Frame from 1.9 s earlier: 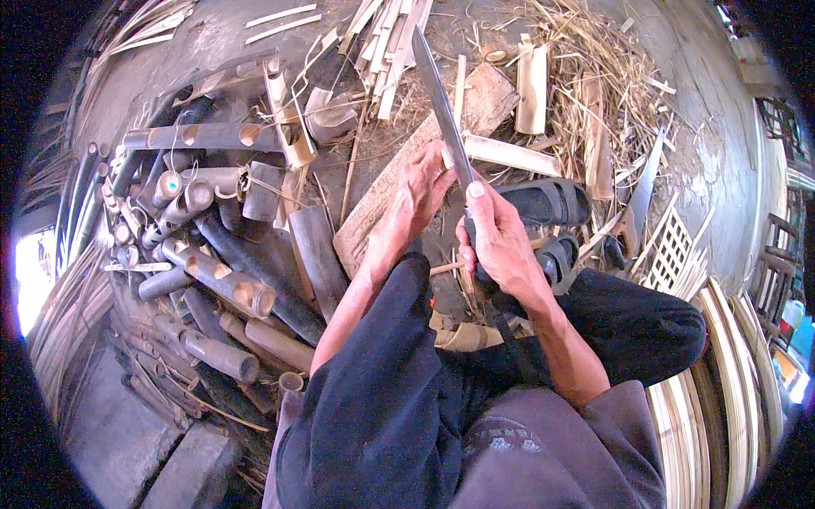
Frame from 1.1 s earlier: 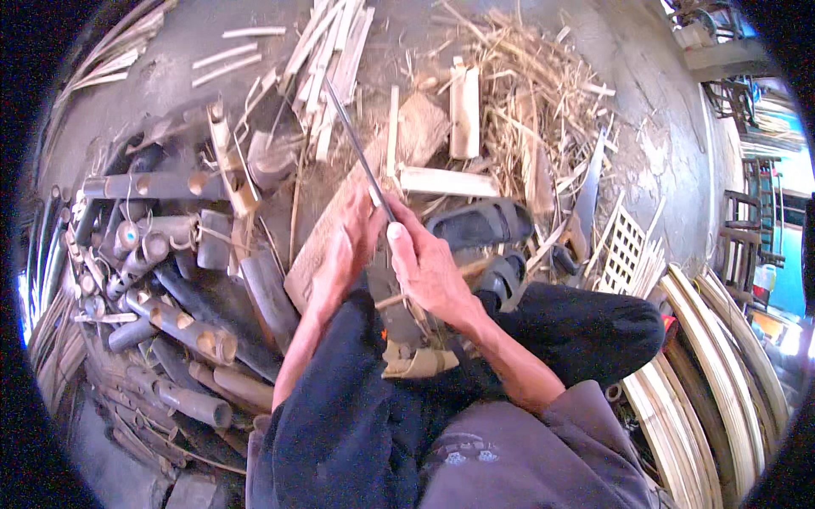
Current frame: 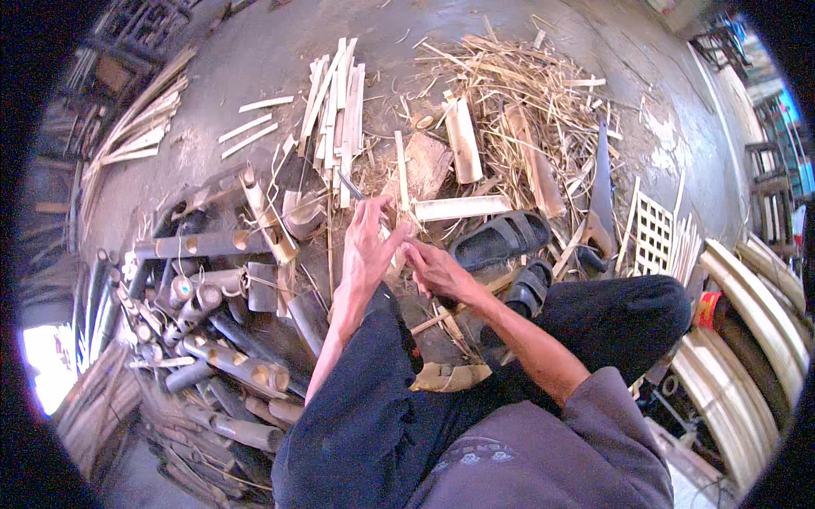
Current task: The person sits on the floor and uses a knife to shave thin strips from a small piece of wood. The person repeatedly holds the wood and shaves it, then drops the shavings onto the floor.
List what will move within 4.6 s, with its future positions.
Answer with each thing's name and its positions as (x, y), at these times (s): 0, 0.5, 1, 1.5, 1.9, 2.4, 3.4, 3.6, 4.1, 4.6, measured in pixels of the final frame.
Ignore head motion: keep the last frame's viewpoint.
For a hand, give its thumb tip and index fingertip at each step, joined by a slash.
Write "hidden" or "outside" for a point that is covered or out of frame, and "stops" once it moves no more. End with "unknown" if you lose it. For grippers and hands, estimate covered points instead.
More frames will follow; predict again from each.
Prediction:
long machete-like knife: (355, 192) (401, 212) (409, 217) (396, 234) (390, 257) (418, 262) (373, 259) (330, 269) (362, 263) (358, 259)
short flat bamboo strip: hidden hidden hidden (380, 204) (373, 212) (317, 233) (341, 259) (349, 257) (353, 248) (337, 242)
left hand: (400, 223)/(383, 196) (421, 195)/(410, 188) (424, 198)/(415, 196) (409, 197)/(400, 199) (397, 200)/(385, 202) (279, 230)/(282, 240) (312, 267)/(316, 270) (320, 264)/(326, 274) (326, 256)/(333, 262) (307, 249)/(315, 253)
right hand: (402, 254)/(402, 244) (411, 242)/(418, 249) (421, 243)/(426, 244) (409, 254)/(415, 252) (417, 269)/(426, 262) (439, 296)/(444, 291) (404, 296)/(412, 290) (377, 309)/(383, 305) (396, 298)/(400, 300) (387, 281)/(399, 288)

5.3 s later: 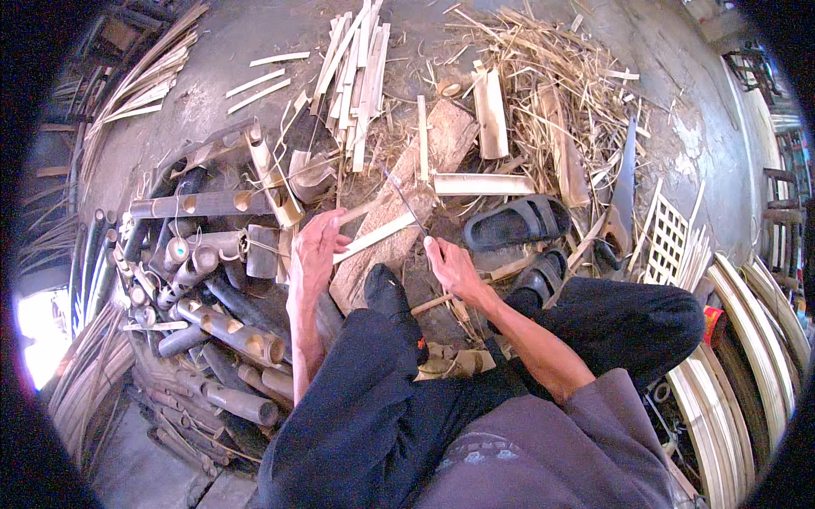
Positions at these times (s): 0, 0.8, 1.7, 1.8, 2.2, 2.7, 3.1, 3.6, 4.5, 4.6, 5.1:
long machete-like knife: (407, 205) (412, 206) (461, 140) (465, 109) (476, 109) (475, 168) (477, 194) (448, 207) (390, 241) (383, 238) (402, 234)
short flat bamboo strip: (350, 215) (355, 194) (389, 201) (374, 211) (385, 220) (256, 85) (269, 71) stops
short flat bamboo strip: (374, 237) (374, 237) (374, 237) (374, 237) (374, 237) (374, 237) (378, 238) (324, 192) (340, 238) (343, 232) (352, 226)
left hand: (336, 219)/(343, 217) (332, 188)/(310, 182) (370, 251)/(381, 261) (362, 258)/(377, 267) (371, 275)/(382, 281) (253, 111)/(267, 111) (385, 239)/(378, 218) (326, 194)/(325, 189) (306, 246)/(322, 245) (304, 245)/(319, 240) (320, 244)/(303, 207)
right hand: (427, 241)/(433, 257) (434, 235)/(443, 247) (464, 168)/(477, 167) (479, 154)/(494, 157) (502, 154)/(513, 153) (499, 216)/(507, 211) (491, 229)/(501, 228) (462, 243)/(474, 243) (402, 270)/(410, 276) (403, 271)/(413, 280) (420, 260)/(427, 270)

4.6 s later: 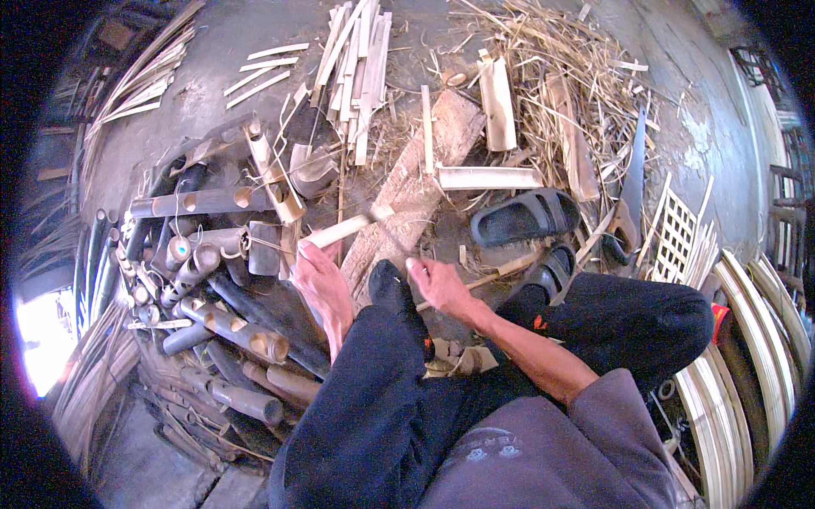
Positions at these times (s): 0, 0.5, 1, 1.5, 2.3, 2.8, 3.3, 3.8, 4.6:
long machete-like knife: (388, 233) (408, 228) (410, 226) (476, 138) (393, 154) (387, 160) (389, 162) (387, 159) (383, 155)
short flat bamboo strip: (346, 228) (356, 222) (337, 181) (381, 226) (389, 197) (418, 197) stops
left hand: (306, 243)/(322, 236) (323, 243)/(305, 203) (358, 201)/(352, 196) (380, 290)/(393, 255) (365, 200)/(392, 178) (392, 198)/(411, 182) (400, 198)/(414, 182) (403, 196)/(416, 190) (401, 194)/(416, 184)
right hand: (409, 267)/(419, 276) (426, 254)/(433, 264) (430, 253)/(445, 255) (481, 160)/(493, 161) (433, 223)/(427, 195) (434, 210)/(433, 254) (435, 215)/(428, 255) (430, 218)/(426, 251) (424, 231)/(419, 204)

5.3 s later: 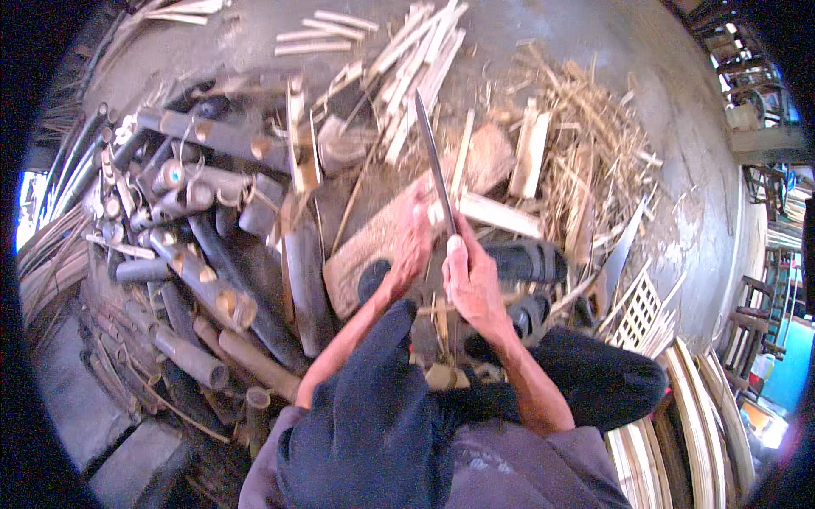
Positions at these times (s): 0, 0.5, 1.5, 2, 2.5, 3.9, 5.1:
long machete-like knife: (436, 165) (418, 170) (617, 131) (454, 147) (407, 173) (439, 209) (422, 224)
short flat bamboo strip: (437, 213) (427, 217) (340, 185) (416, 205) (407, 223) (470, 188) (455, 183)
left hand: (436, 210)/(429, 182) (364, 216)/(376, 201) (339, 211)/(335, 202) (399, 221)/(409, 228) (395, 214)/(393, 194) (466, 187)/(458, 181) (482, 193)/(471, 186)
right hand: (452, 241)/(455, 212) (446, 254)/(442, 224) (611, 234)/(567, 264) (476, 228)/(450, 265) (424, 236)/(422, 219) (438, 238)/(433, 215) (434, 253)/(439, 253)

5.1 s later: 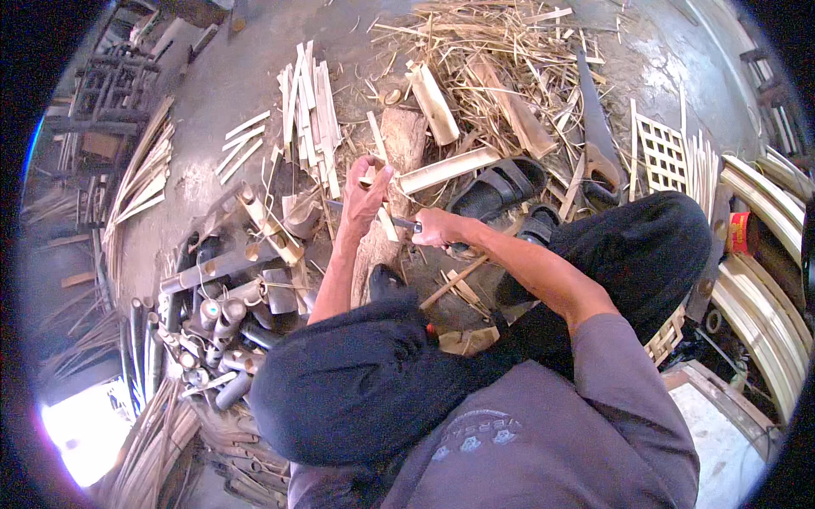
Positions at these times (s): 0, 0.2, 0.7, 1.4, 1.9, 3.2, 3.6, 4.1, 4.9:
long machete-like knife: (392, 220) (394, 227) (395, 229) (364, 257) (380, 255) (418, 222) (431, 216) (432, 222) (442, 204)
short flat bamboo strip: (369, 177) (367, 186) (347, 205) (334, 214) (337, 227) (349, 253) (271, 195) (218, 180) (218, 180)
wide curved bamboo piece: (450, 169) (450, 169) (450, 169) (450, 169) (450, 169) (450, 169) (450, 169) (450, 169) (415, 124)
left hand: (392, 167)/(388, 168) (388, 171)/(384, 180) (358, 184)/(352, 183) (317, 243)/(334, 248) (324, 254)/(348, 256) (317, 271)/(306, 265) (248, 242)/(246, 238) (353, 190)/(362, 183) (394, 172)/(395, 163)
right hand: (418, 235)/(425, 232) (420, 250)/(415, 247) (422, 247)/(421, 239) (390, 272)/(401, 275) (413, 268)/(422, 272) (442, 254)/(443, 269) (453, 248)/(457, 254) (455, 251)/(461, 257) (457, 232)/(463, 230)

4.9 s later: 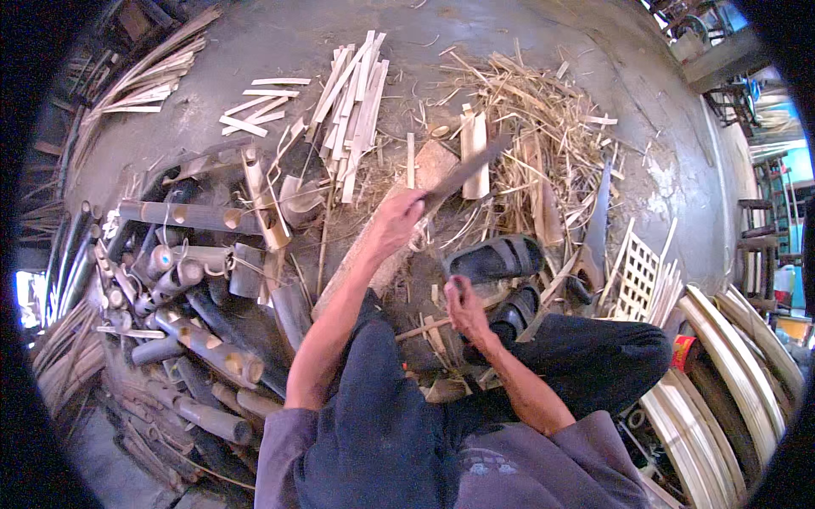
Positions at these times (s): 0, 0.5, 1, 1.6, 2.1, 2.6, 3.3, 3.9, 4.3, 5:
long machete-like knife: (438, 255) (400, 189) (361, 189) (361, 200) (353, 193) (381, 229) (356, 268) (342, 273) (367, 205) (342, 261)
wide curved bamboo piece: (458, 176) (326, 215) (354, 227) (363, 240) (366, 234) (414, 228) (358, 228) (354, 225) (402, 272) (351, 224)
left hand: (416, 212)/(420, 202) (344, 218)/(335, 210) (367, 236)/(358, 226) (373, 246)/(366, 233) (377, 240)/(371, 229) (381, 263)/(367, 236) (350, 261)/(366, 262) (367, 269)/(360, 250) (382, 306)/(387, 303) (345, 251)/(362, 245)
right hand: (445, 286)/(448, 285) (425, 258)/(426, 234) (401, 262)/(393, 247) (392, 271)/(387, 268) (394, 273)/(401, 262) (410, 272)/(416, 267) (413, 277)/(414, 262) (408, 273)/(413, 260) (437, 221)/(441, 210) (403, 267)/(411, 256)

